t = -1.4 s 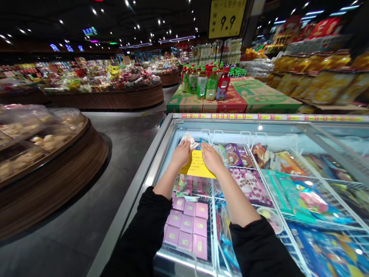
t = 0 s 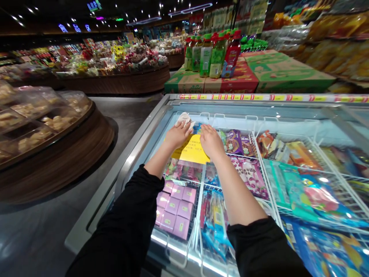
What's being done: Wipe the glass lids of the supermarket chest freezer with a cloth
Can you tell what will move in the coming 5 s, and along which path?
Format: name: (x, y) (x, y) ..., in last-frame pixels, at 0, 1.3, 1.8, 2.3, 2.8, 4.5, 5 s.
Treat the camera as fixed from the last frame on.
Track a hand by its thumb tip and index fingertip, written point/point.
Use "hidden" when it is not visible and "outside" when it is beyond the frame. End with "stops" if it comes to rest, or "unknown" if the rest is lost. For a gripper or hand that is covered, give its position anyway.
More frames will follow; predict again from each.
white wiping cloth: (184, 120) (188, 118) (185, 114) (191, 115) (192, 113) (197, 107) (192, 101)
left hand: (190, 131)/(190, 124) (186, 128)/(192, 123) (183, 124)/(189, 118) (188, 125)/(195, 120) (189, 123)/(195, 117) (193, 114)/(199, 109) (193, 110)/(197, 105)

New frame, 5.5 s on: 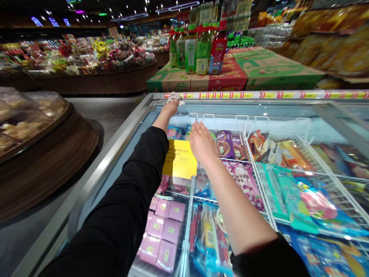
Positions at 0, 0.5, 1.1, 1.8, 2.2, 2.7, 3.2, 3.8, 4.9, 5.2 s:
white wiping cloth: (174, 99) (181, 98) (188, 100) (182, 124) (185, 130) (181, 141) (187, 137) (197, 135) (201, 128) (195, 122)
left hand: (176, 109)/(180, 104) (181, 108)/(187, 103) (185, 110)/(192, 104) (177, 137)/(186, 129) (179, 145)/(191, 136) (171, 139)/(173, 129) (174, 138)/(181, 126) (173, 142)/(181, 129) (174, 140)/(179, 131) (175, 139)/(180, 131)
right hand: (193, 136)/(191, 125) (192, 136)/(192, 125) (192, 136)/(192, 125) (195, 135)/(191, 124) (196, 136)/(190, 122) (179, 144)/(179, 131) (190, 140)/(189, 132) (202, 133)/(190, 128) (200, 134)/(191, 128) (195, 127)/(189, 123)

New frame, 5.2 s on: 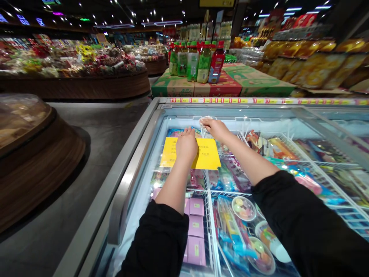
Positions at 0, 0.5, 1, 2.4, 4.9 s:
white wiping cloth: (205, 123) (208, 123) (208, 121) hidden (200, 108)
left hand: (191, 138)/(194, 131) (196, 135)/(194, 131) (195, 136)/(193, 130) (196, 132)/(193, 125) (196, 131)/(193, 125)

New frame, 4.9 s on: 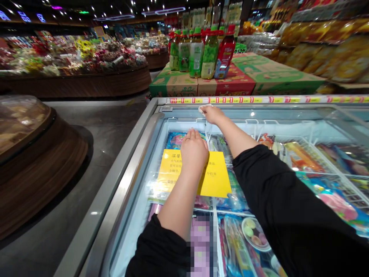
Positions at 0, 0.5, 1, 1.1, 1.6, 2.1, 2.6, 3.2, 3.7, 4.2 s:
white wiping cloth: (204, 109) (202, 106) (206, 108) (210, 108) (213, 108) (211, 108) (211, 109) (214, 112) (214, 113) (215, 120)
left hand: (200, 140)/(196, 131) (198, 140)/(196, 131) (200, 141)/(199, 131) (202, 141)/(202, 131) stops
right hand: (205, 116)/(199, 114) (203, 112)/(196, 110) (207, 114)/(200, 111) (211, 115)/(204, 113) (215, 115)/(207, 111) (213, 113)/(205, 110) (213, 116)/(204, 111) (215, 119)/(205, 114) (216, 121)/(205, 115) (218, 128)/(205, 122)

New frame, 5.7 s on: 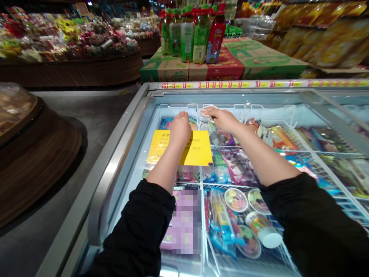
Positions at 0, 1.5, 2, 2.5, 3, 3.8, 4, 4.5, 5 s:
white wiping cloth: (208, 112) (211, 120) (213, 124) (218, 122) (209, 116) (211, 111) (208, 114) (206, 112) (204, 106)
left hand: (182, 122)/(189, 114) (190, 123)/(193, 119) (206, 131)/(208, 117) (215, 134)/(220, 125) (212, 125)/(213, 118) (208, 118)/(213, 111) (208, 120)/(211, 112) (206, 119)/(210, 111) (205, 114)/(208, 107)
right hand: (210, 119)/(196, 114) (215, 127)/(201, 121) (219, 127)/(212, 114) (231, 126)/(223, 116) (232, 125)/(225, 116) (230, 125)/(224, 115) (230, 125)/(222, 115) (230, 126)/(220, 116) (226, 125)/(221, 115)

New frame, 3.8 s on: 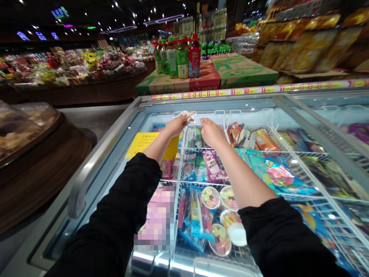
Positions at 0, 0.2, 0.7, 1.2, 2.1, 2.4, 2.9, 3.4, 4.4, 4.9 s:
white wiping cloth: (188, 117) (184, 119) (183, 118) (182, 113) (187, 109) (189, 112) (188, 108) (186, 103) (186, 100) (188, 101)
left hand: (185, 123)/(190, 117) (184, 124)/(188, 117) (183, 123)/(188, 117) (183, 119)/(187, 114) (187, 113)/(191, 107) (188, 116)/(193, 109) (189, 112)/(191, 111) (189, 108)/(188, 108) (186, 105)/(185, 104) (187, 105)/(187, 105)

